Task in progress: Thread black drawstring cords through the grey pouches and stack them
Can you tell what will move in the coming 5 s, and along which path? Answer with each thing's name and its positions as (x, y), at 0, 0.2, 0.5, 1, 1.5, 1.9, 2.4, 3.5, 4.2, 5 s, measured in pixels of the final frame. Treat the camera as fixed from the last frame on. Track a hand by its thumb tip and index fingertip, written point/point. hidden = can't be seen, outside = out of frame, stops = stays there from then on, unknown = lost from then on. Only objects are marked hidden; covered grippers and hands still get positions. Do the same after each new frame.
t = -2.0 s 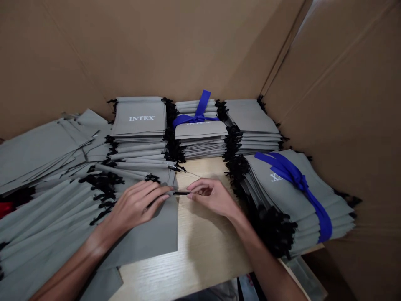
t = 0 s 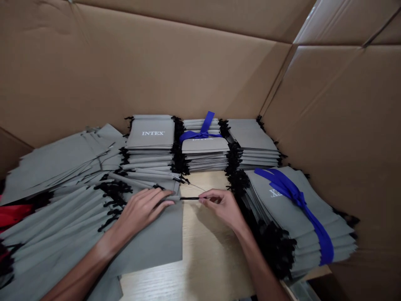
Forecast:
grey drawstring pouch: (152, 236) (154, 235) (166, 232) (180, 229) (172, 233) (162, 237) (156, 239) (156, 239) stops
black drawstring cord: (189, 198) (192, 198) (201, 196) (209, 199) (204, 205) (202, 206) (194, 202) (192, 201) stops
left hand: (171, 202)/(171, 195) (172, 201)/(166, 196) (166, 201)/(172, 190) (167, 198)/(164, 184) (175, 204)/(180, 191) (174, 202)/(191, 197) (184, 204)/(187, 205) (185, 203)/(188, 203) (185, 204)/(187, 204) (183, 202)/(184, 200)
right hand: (200, 200)/(197, 199) (204, 198)/(200, 199) (209, 192)/(205, 188) (199, 195)/(195, 200) (189, 203)/(187, 203) (191, 207)/(188, 212) (195, 208)/(193, 204) (193, 204)/(188, 200) (196, 203)/(192, 201) (201, 198)/(199, 201)

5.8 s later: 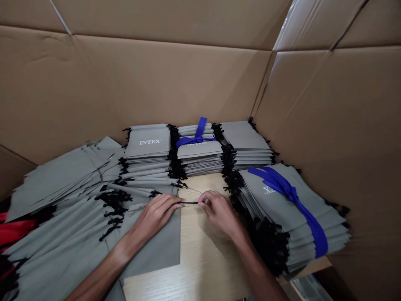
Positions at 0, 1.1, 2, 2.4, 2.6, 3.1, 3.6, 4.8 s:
grey drawstring pouch: (154, 241) (191, 256) (194, 262) (169, 220) (169, 219) (163, 220) (159, 234) (158, 231)
black drawstring cord: (189, 202) (167, 219) (165, 222) (208, 199) (207, 201) (201, 206) (192, 210) (187, 202)
left hand: (180, 205)/(183, 203) (154, 232)/(173, 208) (158, 230)/(170, 212) (151, 195)/(147, 191) (147, 196)/(146, 191) (144, 190)/(139, 182) (162, 201)/(167, 190) (173, 203)/(181, 200)
right hand: (200, 202)/(199, 206) (198, 198)/(197, 196) (195, 201)/(194, 199) (195, 196)/(194, 193) (191, 200)/(190, 196) (187, 205)/(185, 199) (178, 209)/(176, 205) (189, 204)/(189, 199)

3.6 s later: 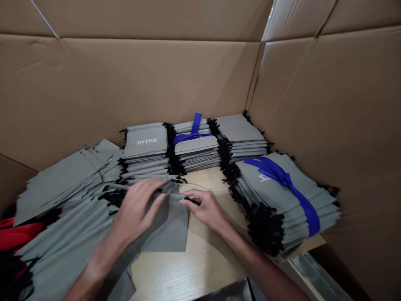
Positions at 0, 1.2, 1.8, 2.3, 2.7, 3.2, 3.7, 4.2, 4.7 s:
grey drawstring pouch: (163, 224) (162, 222) (163, 222) (162, 229) (154, 231) (164, 214) (169, 216) (166, 218) (170, 222)
black drawstring cord: (193, 201) (188, 194) (187, 193) (187, 194) (182, 187) (174, 174) (182, 177) stops
thin wire threading needle: (197, 185) (194, 182) (193, 181) (192, 182) (191, 176) hidden hidden hidden hidden
left hand: (164, 194)/(167, 183) (175, 196)/(182, 193) (181, 194)/(183, 197) (182, 196)/(184, 201) (182, 187)/(179, 198) (170, 170)/(174, 180) (172, 181)/(185, 181) (181, 179)/(182, 189) (181, 175)/(183, 184)
right hand: (179, 201)/(177, 198) (190, 196)/(190, 192) (190, 198)/(186, 188) (193, 194)/(186, 187) (188, 186)/(180, 183) (178, 177)/(175, 185) (184, 180)/(189, 192) (179, 187)/(186, 181) (183, 182)/(185, 184)

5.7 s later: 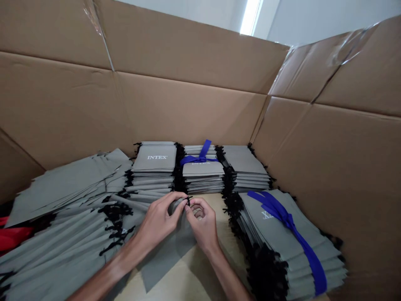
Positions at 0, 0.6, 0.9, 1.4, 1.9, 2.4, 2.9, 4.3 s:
grey drawstring pouch: (167, 247) (169, 239) (169, 237) (172, 241) (162, 244) (166, 243) (170, 247) (169, 258)
black drawstring cord: (188, 201) (192, 201) (189, 201) (188, 204) (186, 205) (191, 201) (192, 204) (187, 212)
left hand: (183, 200)/(187, 199) (180, 205)/(192, 202) (182, 203)/(192, 202) (179, 205)/(189, 203) (181, 201)/(185, 206) (186, 202)/(189, 204) (182, 205)/(190, 205) (184, 208)/(186, 212)
right hand: (187, 206)/(186, 205) (189, 208)/(189, 205) (191, 209)/(188, 205) (192, 207)/(188, 206) (187, 210)/(186, 208) (190, 208)/(191, 206) (191, 210)/(190, 207) (188, 219)/(186, 216)

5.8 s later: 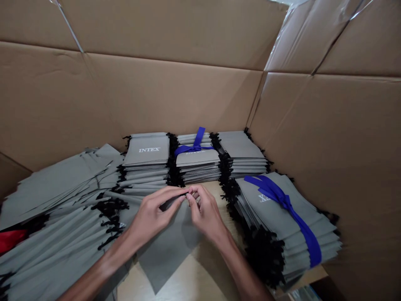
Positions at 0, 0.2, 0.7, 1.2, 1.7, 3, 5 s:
grey drawstring pouch: (168, 244) (167, 246) (167, 245) (169, 248) (174, 262) (159, 262) (157, 287)
black drawstring cord: (185, 194) (184, 194) (184, 193) (184, 198) (187, 200) (189, 202) (190, 220)
left hand: (182, 198)/(190, 193) (180, 197)/(187, 191) (181, 196)/(187, 191) (183, 199)/(185, 200) (185, 202)/(181, 211) (185, 203)/(179, 217) (174, 228)/(177, 225)
right hand: (189, 196)/(185, 196) (191, 195)/(187, 195) (187, 195)/(186, 197) (189, 195)/(190, 208) (193, 193)/(197, 208) (191, 192)/(200, 209) (192, 195)/(190, 200)

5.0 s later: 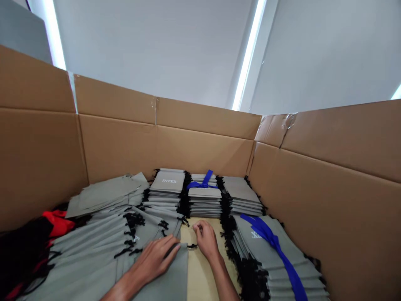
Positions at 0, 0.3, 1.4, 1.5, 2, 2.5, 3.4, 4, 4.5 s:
grey drawstring pouch: (164, 278) (155, 298) (84, 300) (91, 300) (84, 300) stops
black drawstring cord: (192, 247) (193, 250) (128, 239) stops
thin wire threading needle: hidden hidden hidden hidden hidden hidden (188, 211) (183, 225) (183, 226)
grey flat pouch: (105, 192) (105, 192) (105, 192) (105, 192) (105, 192) (109, 192) (188, 284) (183, 291) (183, 291)
left hand: (179, 246)/(180, 247) (180, 250)/(179, 252) (109, 248)/(108, 243) (109, 247)/(108, 244) (110, 217)/(105, 225) (110, 199)/(110, 202) outside/(184, 297) (38, 227)/(13, 245) unknown
right hand: (196, 225)/(194, 230) (196, 224)/(194, 230) (197, 223)/(194, 227) (197, 223)/(194, 228) (196, 224)/(193, 227) (196, 224)/(193, 227) (195, 220)/(193, 225) (186, 229)/(183, 233) (186, 229)/(184, 232)

